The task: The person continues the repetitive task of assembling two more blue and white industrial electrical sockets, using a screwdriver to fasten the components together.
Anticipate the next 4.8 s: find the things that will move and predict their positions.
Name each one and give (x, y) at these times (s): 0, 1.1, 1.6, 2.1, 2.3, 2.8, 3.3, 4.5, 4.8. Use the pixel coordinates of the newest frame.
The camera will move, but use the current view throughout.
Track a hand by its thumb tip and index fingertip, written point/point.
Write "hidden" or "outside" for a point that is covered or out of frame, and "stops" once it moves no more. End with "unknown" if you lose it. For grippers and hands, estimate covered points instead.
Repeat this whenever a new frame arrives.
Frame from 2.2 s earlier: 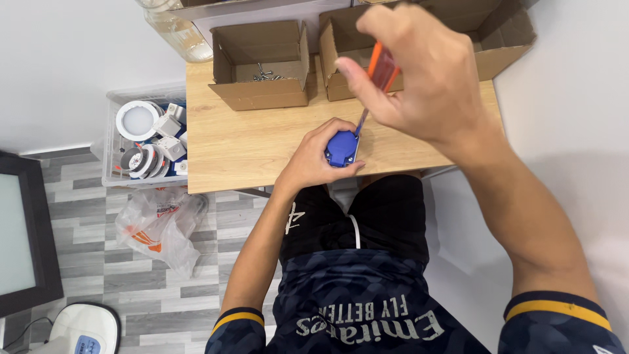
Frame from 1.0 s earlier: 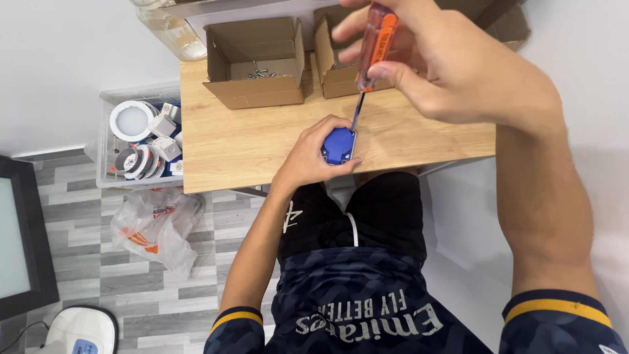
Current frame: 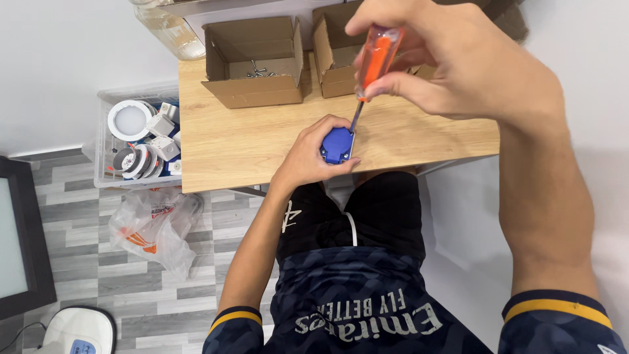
orange-handled screwdriver: (368, 87) (368, 80) (364, 86) (372, 88) (374, 89) (370, 86) (369, 84) (360, 81) (391, 109)
right hand: (371, 90)/(356, 38) (337, 70)/(354, 31) (365, 78)/(330, 23) (352, 67)/(364, 35) (366, 46)/(379, 46) (380, 91)/(353, 34) (345, 106)/(367, 41) (367, 95)/(346, 100) (410, 112)/(403, 112)

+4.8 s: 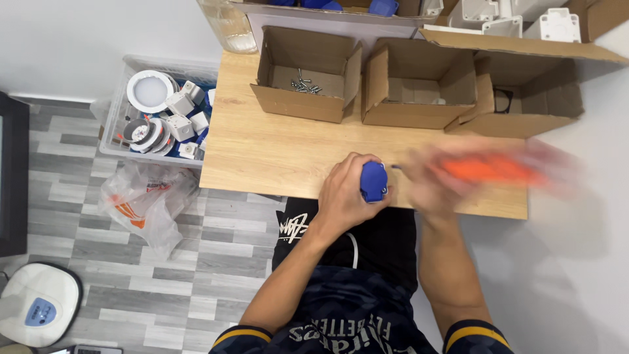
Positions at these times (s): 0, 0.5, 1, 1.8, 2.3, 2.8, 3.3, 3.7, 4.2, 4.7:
orange-handled screwdriver: (457, 167) (438, 160) (423, 154) (424, 153) stops
blue and white industrial socket: (374, 181) (375, 180) (370, 179) (358, 169) (379, 165) (384, 168) (385, 163) (378, 166) (379, 162) (379, 160)
left hand: (390, 202)/(379, 167) (397, 205)/(381, 165) (384, 215)/(376, 159) (372, 202)/(367, 155) (381, 190)/(391, 164) (376, 184)/(387, 178) (358, 185)/(379, 141) (380, 184)/(388, 150) (382, 189)/(377, 134) (375, 185)/(377, 147)
right hand: (477, 177)/(462, 169) (419, 167)/(428, 154) (401, 164)/(412, 150) (402, 164)/(410, 148) (409, 164)/(416, 151) (424, 166)/(393, 138) (383, 187)/(403, 147) (376, 197)/(392, 150) (378, 190)/(399, 150) (389, 193)/(400, 136)

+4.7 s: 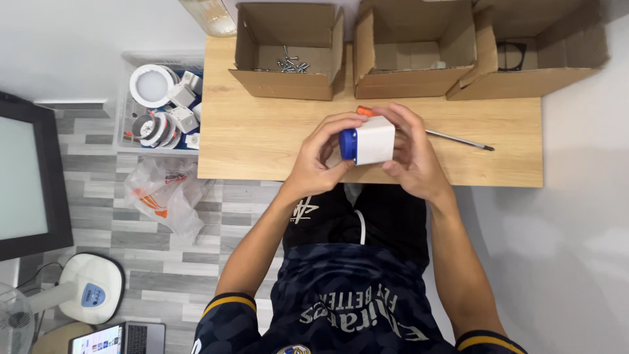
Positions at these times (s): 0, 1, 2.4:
blue and white industrial socket: (368, 142) (367, 148) (380, 144)
left hand: (366, 168)/(364, 128) (375, 176)/(369, 144) (376, 171)/(386, 144)

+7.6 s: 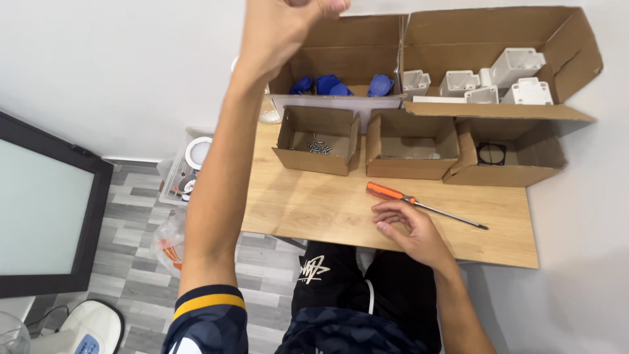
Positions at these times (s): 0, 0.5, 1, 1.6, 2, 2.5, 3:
blue socket cover with black terminal insert: (332, 87) (332, 87) (332, 87) (351, 91) (350, 87) (361, 87) (369, 105)

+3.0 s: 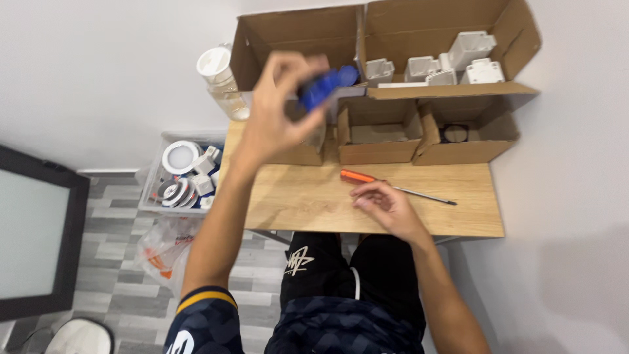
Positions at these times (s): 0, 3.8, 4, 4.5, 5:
blue socket cover with black terminal insert: (318, 90) (315, 190) (316, 190) (323, 202) (325, 203)
left hand: (330, 108)/(326, 68) (326, 208)/(326, 184) (321, 209)/(323, 178) (336, 229)/(333, 190) (333, 224)/(332, 195)
right hand: (362, 209)/(359, 200) (484, 126)/(489, 125) (460, 130)/(458, 127) (464, 138)/(455, 134) (464, 144)/(454, 143)

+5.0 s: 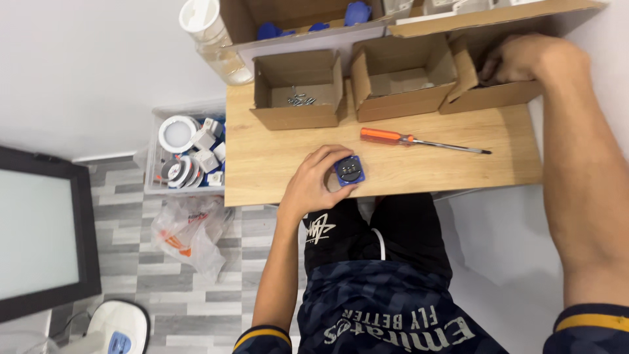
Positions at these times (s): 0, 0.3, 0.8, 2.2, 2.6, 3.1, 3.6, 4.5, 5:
blue socket cover with black terminal insert: (349, 170) (348, 170) (349, 171) (352, 171) (357, 174) (391, 174) stops
black square rubber gasket: hidden (493, 67) (457, 106) (351, 169) (356, 170) (392, 171) stops
left hand: (358, 190)/(354, 160) (357, 191)/(353, 160) (360, 189)/(349, 159) (346, 183)/(347, 179) (362, 191)/(351, 170) (394, 194)/(384, 165) (396, 197)/(384, 164) (393, 194)/(393, 173) (386, 189)/(388, 182)
right hand: (497, 85)/(483, 85) (518, 61)/(497, 61) (471, 104)/(470, 97) (368, 178)/(363, 173) (374, 181)/(369, 175) (405, 187)/(402, 180) stops

